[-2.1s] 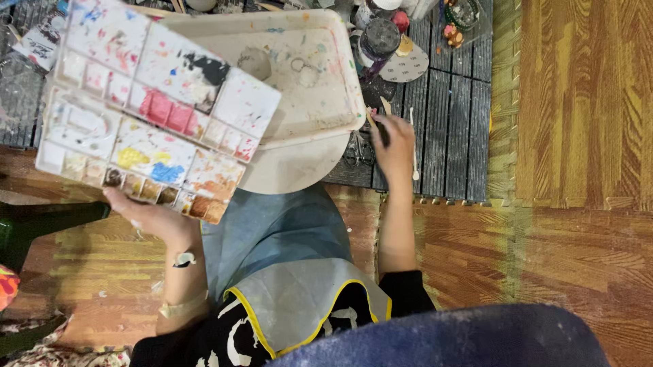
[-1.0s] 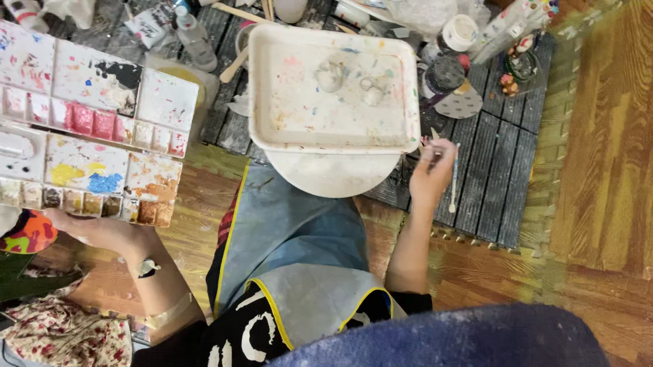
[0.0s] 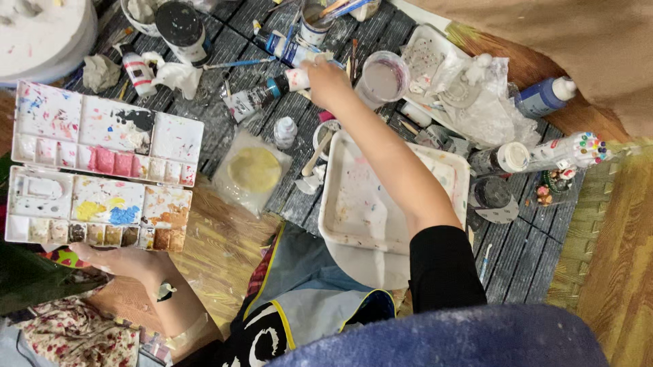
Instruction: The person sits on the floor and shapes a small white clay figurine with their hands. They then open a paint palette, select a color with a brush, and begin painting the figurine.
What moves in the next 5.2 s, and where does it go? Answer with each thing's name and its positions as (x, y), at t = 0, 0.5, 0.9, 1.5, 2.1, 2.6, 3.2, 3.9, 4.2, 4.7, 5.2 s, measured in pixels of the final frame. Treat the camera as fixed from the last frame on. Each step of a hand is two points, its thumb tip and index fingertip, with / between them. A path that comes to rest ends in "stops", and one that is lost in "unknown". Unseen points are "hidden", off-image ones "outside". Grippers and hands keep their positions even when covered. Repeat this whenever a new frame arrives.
white folding paint palette: (104, 171) (118, 164) (119, 164) (169, 154) (290, 188) (304, 202) (302, 198) (301, 191) (299, 189) (300, 194) (293, 191)
blue-handled paintbrush tool: hidden hidden hidden (336, 76) (414, 272) (367, 299) (372, 304) (377, 295) (374, 295) stops
small white paint bottle: (302, 79) (304, 98) (304, 98) (304, 98) hidden hidden hidden hidden hidden hidden hidden
left hand: (73, 248)/(75, 225) (90, 239)/(85, 221) (94, 236)/(85, 228) (124, 226)/(127, 207) (228, 238)/(230, 212) (251, 242)/(252, 219) (260, 244)/(244, 225) (267, 245)/(252, 227) (260, 245)/(242, 229) (270, 256)/(254, 240) (261, 251)/(241, 236)
right hand: (320, 90)/(305, 67) (319, 71)/(313, 58) (322, 72)/(320, 60) (328, 77)/(325, 68) (410, 263)/(416, 261) (350, 286)/(354, 279) (356, 288)/(355, 288) (360, 280)/(358, 278) (361, 283)/(360, 280) (356, 280)/(354, 278) (360, 278)/(359, 274)

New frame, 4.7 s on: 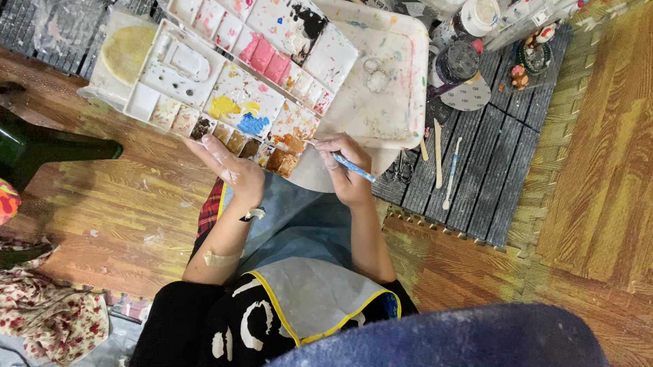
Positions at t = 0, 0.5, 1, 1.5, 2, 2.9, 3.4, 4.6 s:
white folding paint palette: (243, 67) (234, 67) (240, 75) (249, 76) (248, 76) (251, 76) (252, 73) (261, 78)
blue-handled paintbrush tool: (346, 162) (346, 160) (345, 159) (342, 166) (355, 151) (351, 153) (354, 157) (351, 147)
left hand: (224, 149)/(200, 132) (212, 144)/(183, 131) (218, 160)/(186, 153) (224, 162)/(192, 155) (223, 162)/(194, 157) (226, 160)/(198, 155) (225, 156)/(194, 147) (231, 158)/(202, 146)
right hand: (322, 150)/(320, 149) (327, 151)/(325, 146) (327, 150)/(322, 147) (333, 152)/(327, 142) (338, 143)/(334, 142) (333, 149)/(328, 147) (335, 150)/(330, 148) (331, 147)/(325, 151)

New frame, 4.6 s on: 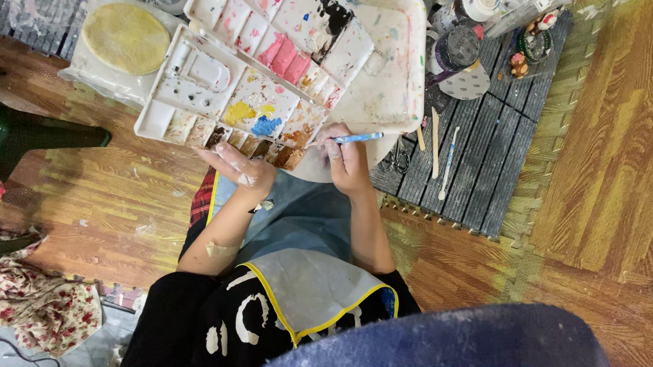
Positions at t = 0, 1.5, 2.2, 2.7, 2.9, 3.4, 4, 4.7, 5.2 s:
white folding paint palette: (255, 67) (251, 63) (249, 63) (253, 69) (254, 67) (254, 65) (253, 67) (240, 64) (236, 81)
blue-handled paintbrush tool: (349, 139) (330, 146) (343, 142) (333, 168) (333, 163) (334, 162) (326, 164) (334, 161) (324, 167)
left hand: (224, 150)/(194, 137) (226, 133)/(190, 126) (226, 138)/(192, 133) (238, 139)/(197, 134) (234, 141)/(197, 135) (232, 142)/(199, 139) (230, 141)/(195, 136) (222, 139)/(185, 135) (245, 162)/(238, 155)
right hand: (328, 139)/(322, 143) (309, 146)/(312, 141) (323, 141)/(319, 140) (305, 152)/(324, 161) (303, 155)/(325, 154) (302, 154)/(329, 155) (305, 154)/(321, 157) (302, 156)/(329, 154) (297, 149)/(319, 152)

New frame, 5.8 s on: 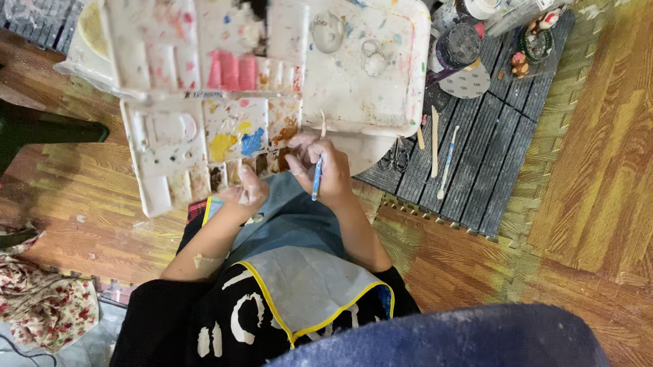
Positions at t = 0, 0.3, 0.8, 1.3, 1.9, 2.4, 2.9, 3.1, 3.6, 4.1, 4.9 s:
white folding paint palette: (209, 97) (198, 117) (228, 124) (219, 109) (227, 105) (219, 104) (226, 92) stops
blue-handled paintbrush tool: (318, 166) (328, 163) (329, 169) (345, 154) (352, 53) (408, 37) (344, 122) (346, 132) (330, 128) (344, 129) (337, 130)
larger white clay figurine with keyring: (326, 34) (326, 34) (326, 34) (326, 34) (338, 33) (393, 22) (402, 27) stops
left hand: (249, 156)/(248, 152) (259, 179)/(253, 166) (277, 202)/(275, 183) (280, 189)/(279, 177) (273, 186)/(277, 177) (270, 182)/(277, 176) (275, 167)/(287, 156) (268, 158)/(285, 152) (290, 161)/(287, 152) (287, 160)/(289, 162) (288, 167)/(294, 157)
right hand: (291, 156)/(311, 152) (293, 153)/(316, 153) (317, 149)/(330, 142) (322, 138)/(343, 136) (329, 55)/(355, 21) (382, 33)/(417, 4) (319, 107)/(322, 95) (339, 120)/(329, 104) (329, 111)/(328, 102) (340, 125)/(340, 111) (334, 117)/(340, 110)

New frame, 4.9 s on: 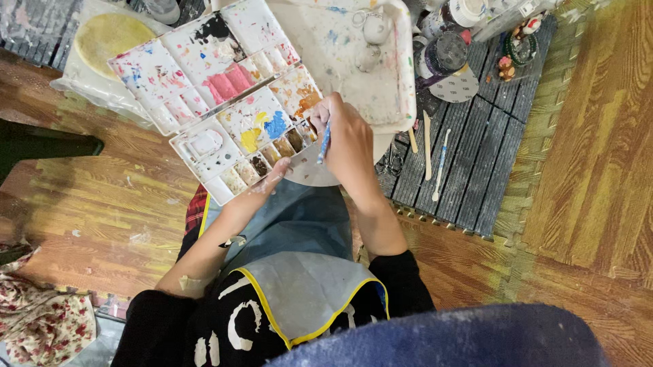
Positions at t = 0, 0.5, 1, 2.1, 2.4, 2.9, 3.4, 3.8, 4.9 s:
white folding paint palette: (221, 102) (218, 102) (217, 101) (224, 104) (219, 114) (217, 107) (231, 59) stops
blue-handled paintbrush tool: (326, 135) (339, 132) (336, 134) (338, 150) (310, 154) (306, 142) (308, 138) (321, 131) (329, 139)
left hand: (281, 173)/(287, 163) (279, 170)/(282, 165) (282, 164)/(283, 170) (285, 174)/(284, 172) (286, 190)/(284, 182) (288, 187)/(281, 174) (268, 128)/(246, 109) (270, 131)/(253, 119) (265, 134)/(252, 123)
right hand: (323, 122)/(328, 115) (331, 131)/(331, 121) (310, 124)/(311, 113) (309, 134)/(319, 122) (320, 130)/(314, 113) (307, 119)/(301, 106) (308, 117)/(300, 98) (312, 126)/(313, 109) (320, 122)/(303, 118)

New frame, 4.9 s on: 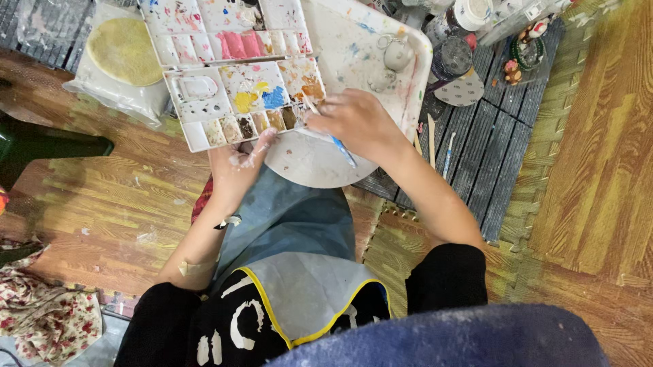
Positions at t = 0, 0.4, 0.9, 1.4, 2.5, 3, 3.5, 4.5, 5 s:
white folding paint palette: (237, 63) (236, 64) (235, 62) (235, 64) (227, 71) (243, 118) (277, 118) (305, 139) (303, 138)
blue-handled paintbrush tool: (335, 140) (327, 137) (327, 135) (333, 136) (364, 121) (404, 124) (402, 133) (394, 96) (384, 114)
left hand: (272, 134)/(259, 123) (272, 134)/(265, 129) (270, 131)/(267, 135) (271, 134)/(269, 138) (274, 151)/(274, 150) (209, 181)/(185, 175) (296, 206)/(296, 193) (341, 216)/(352, 197) (340, 212)/(350, 194)
right hand: (326, 122)/(309, 118) (320, 119)/(307, 115) (323, 124)/(316, 112) (325, 119)/(300, 112) (342, 113)/(347, 102) (375, 116)/(370, 111) (381, 122)/(378, 120) (378, 100)/(378, 94) (368, 103)/(369, 96)

